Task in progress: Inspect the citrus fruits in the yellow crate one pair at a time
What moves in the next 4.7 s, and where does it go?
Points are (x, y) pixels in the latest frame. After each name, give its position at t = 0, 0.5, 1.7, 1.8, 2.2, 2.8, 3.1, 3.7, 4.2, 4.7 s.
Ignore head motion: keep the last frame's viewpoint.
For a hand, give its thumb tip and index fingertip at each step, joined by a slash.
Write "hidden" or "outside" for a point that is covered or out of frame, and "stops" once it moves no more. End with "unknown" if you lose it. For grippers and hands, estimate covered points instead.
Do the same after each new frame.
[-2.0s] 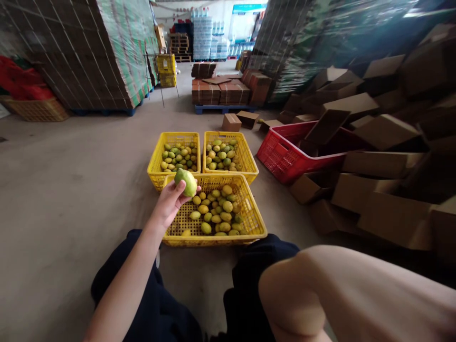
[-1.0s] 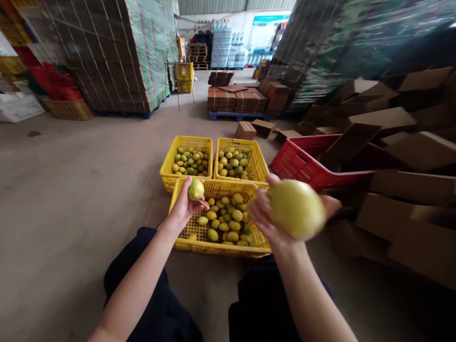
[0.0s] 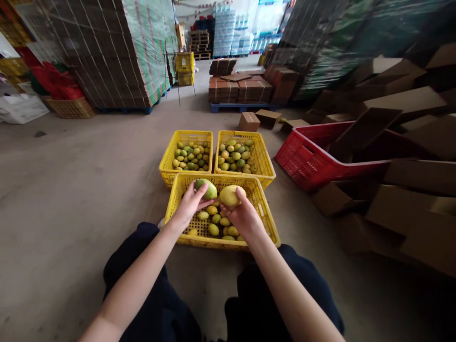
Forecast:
green lemon: (207, 189) (213, 193) (197, 187) (195, 188) (199, 196) (194, 196) (197, 190) (203, 192) (213, 214) (191, 196)
large pale yellow lemon: (232, 196) (235, 193) (228, 196) (228, 197) (227, 203) (229, 199) (233, 199) (227, 195) (252, 196) (288, 207)
left hand: (210, 184)/(209, 184) (219, 200)/(219, 185) (195, 179)/(201, 179) (194, 179)/(202, 181) (196, 183)/(205, 182) (193, 187)/(198, 182) (193, 181)/(197, 172) (199, 182)/(202, 174) (215, 205)/(219, 203) (186, 189)/(192, 191)
right hand: (233, 188)/(230, 190) (227, 197)/(241, 181) (234, 188)/(227, 187) (233, 189)/(226, 189) (230, 189)/(223, 193) (232, 189)/(219, 187) (238, 186)/(232, 183) (234, 185)/(231, 181) (261, 191)/(258, 182) (298, 201)/(294, 189)

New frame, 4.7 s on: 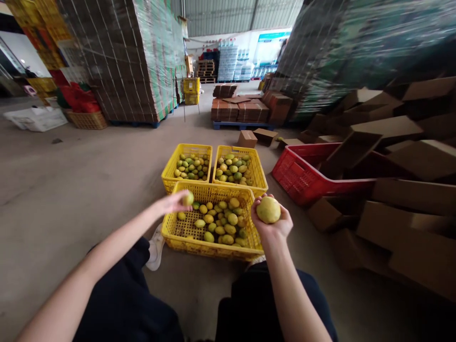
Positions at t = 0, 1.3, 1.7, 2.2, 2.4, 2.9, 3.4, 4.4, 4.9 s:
ridged yellow-green lemon: hidden hidden hidden hidden (215, 216) (174, 208) (165, 208) (169, 210) (190, 192)
yellow lemon with brown patch: hidden hidden hidden hidden hidden hidden hidden (212, 203) (217, 194)
left hand: (184, 191)/(189, 194) (171, 230)/(170, 227) (173, 235)/(173, 231) (178, 238)/(180, 231) (178, 237)/(182, 224) (183, 205)/(182, 201) (165, 198)/(169, 200) (169, 198)/(173, 201) (193, 193)/(191, 188)

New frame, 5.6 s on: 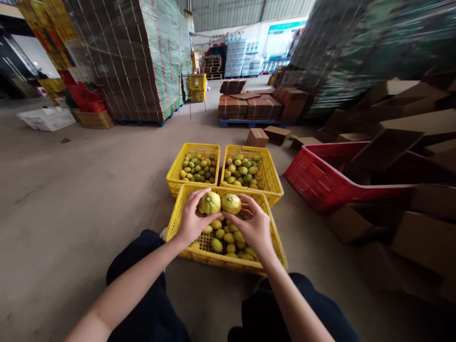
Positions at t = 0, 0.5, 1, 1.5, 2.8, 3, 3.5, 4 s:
ridged yellow-green lemon: (209, 203) (209, 208) (210, 210) (210, 210) (217, 212) (218, 212) (219, 211) (217, 206)
yellow lemon with brown patch: (231, 203) (229, 209) (230, 218) (230, 217) (236, 213) (237, 212) (233, 207) hidden
left hand: (220, 213)/(210, 190) (203, 200)/(211, 201) (208, 199)/(212, 210) (207, 206)/(210, 211) (222, 221)/(215, 200) (223, 222)/(218, 202) (222, 216)/(215, 201) (212, 204)/(214, 195)
right hand: (224, 211)/(233, 196) (226, 208)/(224, 209) (227, 202)/(224, 221) (228, 203)/(223, 219) unknown

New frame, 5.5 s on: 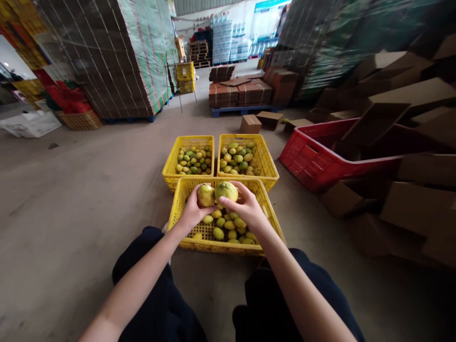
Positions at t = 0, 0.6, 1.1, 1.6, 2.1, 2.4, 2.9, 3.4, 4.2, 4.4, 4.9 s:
left hand: (220, 206)/(209, 186) (211, 209)/(213, 192) (204, 213)/(210, 195) (202, 215)/(211, 196) (201, 211)/(202, 184) (199, 197)/(200, 183) (202, 192)/(207, 188) (201, 192)/(208, 189) (199, 188)/(205, 187) (207, 198)/(199, 178) (209, 205)/(205, 180)
right hand: (220, 197)/(223, 186) (217, 203)/(225, 185) (217, 211)/(217, 185) (219, 213)/(217, 189) (220, 211)/(219, 185) (227, 204)/(222, 192) (229, 191)/(223, 201) (231, 193)/(222, 198) (224, 195)/(223, 188) (221, 197)/(229, 180) (221, 202)/(224, 177)

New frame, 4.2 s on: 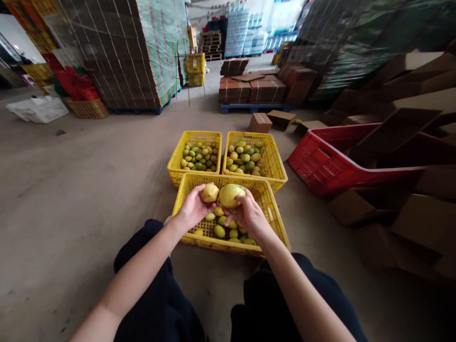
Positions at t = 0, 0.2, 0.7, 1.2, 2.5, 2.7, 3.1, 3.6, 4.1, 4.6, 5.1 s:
ridged yellow-green lemon: (232, 196) (237, 190) (234, 192) (235, 192) (231, 198) (232, 204) (232, 203) (237, 203) (237, 204) (235, 206) (233, 206)
yellow lemon with brown patch: (209, 193) (209, 190) (214, 193) (211, 191) (204, 199) (206, 198) (203, 198) (208, 198) (207, 200) (203, 201) (200, 201)
left hand: (208, 185)/(213, 184) (216, 196)/(208, 175) (218, 204)/(216, 178) (218, 202)/(211, 175) (201, 186)/(204, 190) (202, 187)/(209, 190) (200, 184)/(208, 187) (207, 185)/(210, 188) (203, 189)/(212, 190) (200, 190)/(209, 190) (197, 195)/(208, 192)
right hand: (235, 194)/(233, 187) (231, 196)/(239, 179) (230, 201)/(236, 176) (228, 202)/(239, 181) (234, 185)/(228, 190) (234, 189)/(226, 194) (235, 192)/(230, 194) (243, 195)/(235, 194) (242, 195)/(237, 194) (239, 194)/(234, 195) (237, 196)/(232, 196)

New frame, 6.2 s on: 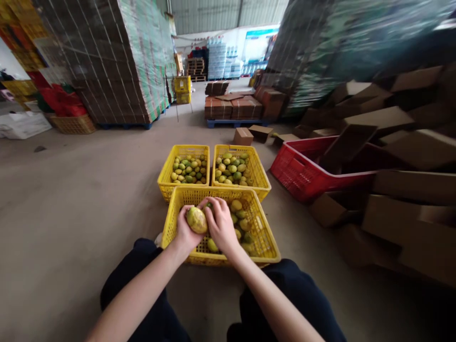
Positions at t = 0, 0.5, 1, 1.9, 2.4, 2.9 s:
ridged yellow-green lemon: (210, 208) (207, 206) (203, 201) (200, 203) (203, 202) (209, 204)
yellow lemon with brown patch: (197, 219) (199, 219) (204, 218) (216, 207) (220, 206) (228, 206)
left hand: (194, 206)/(201, 200) (198, 206)/(202, 208) (202, 197)/(206, 199) (196, 191)/(201, 189) (197, 191)/(202, 190) (201, 193)/(209, 192)
right hand: (207, 208)/(206, 199) (191, 228)/(198, 210) (195, 226)/(200, 204) (206, 206)/(212, 204) (208, 205)/(215, 201) (217, 204)/(221, 203)

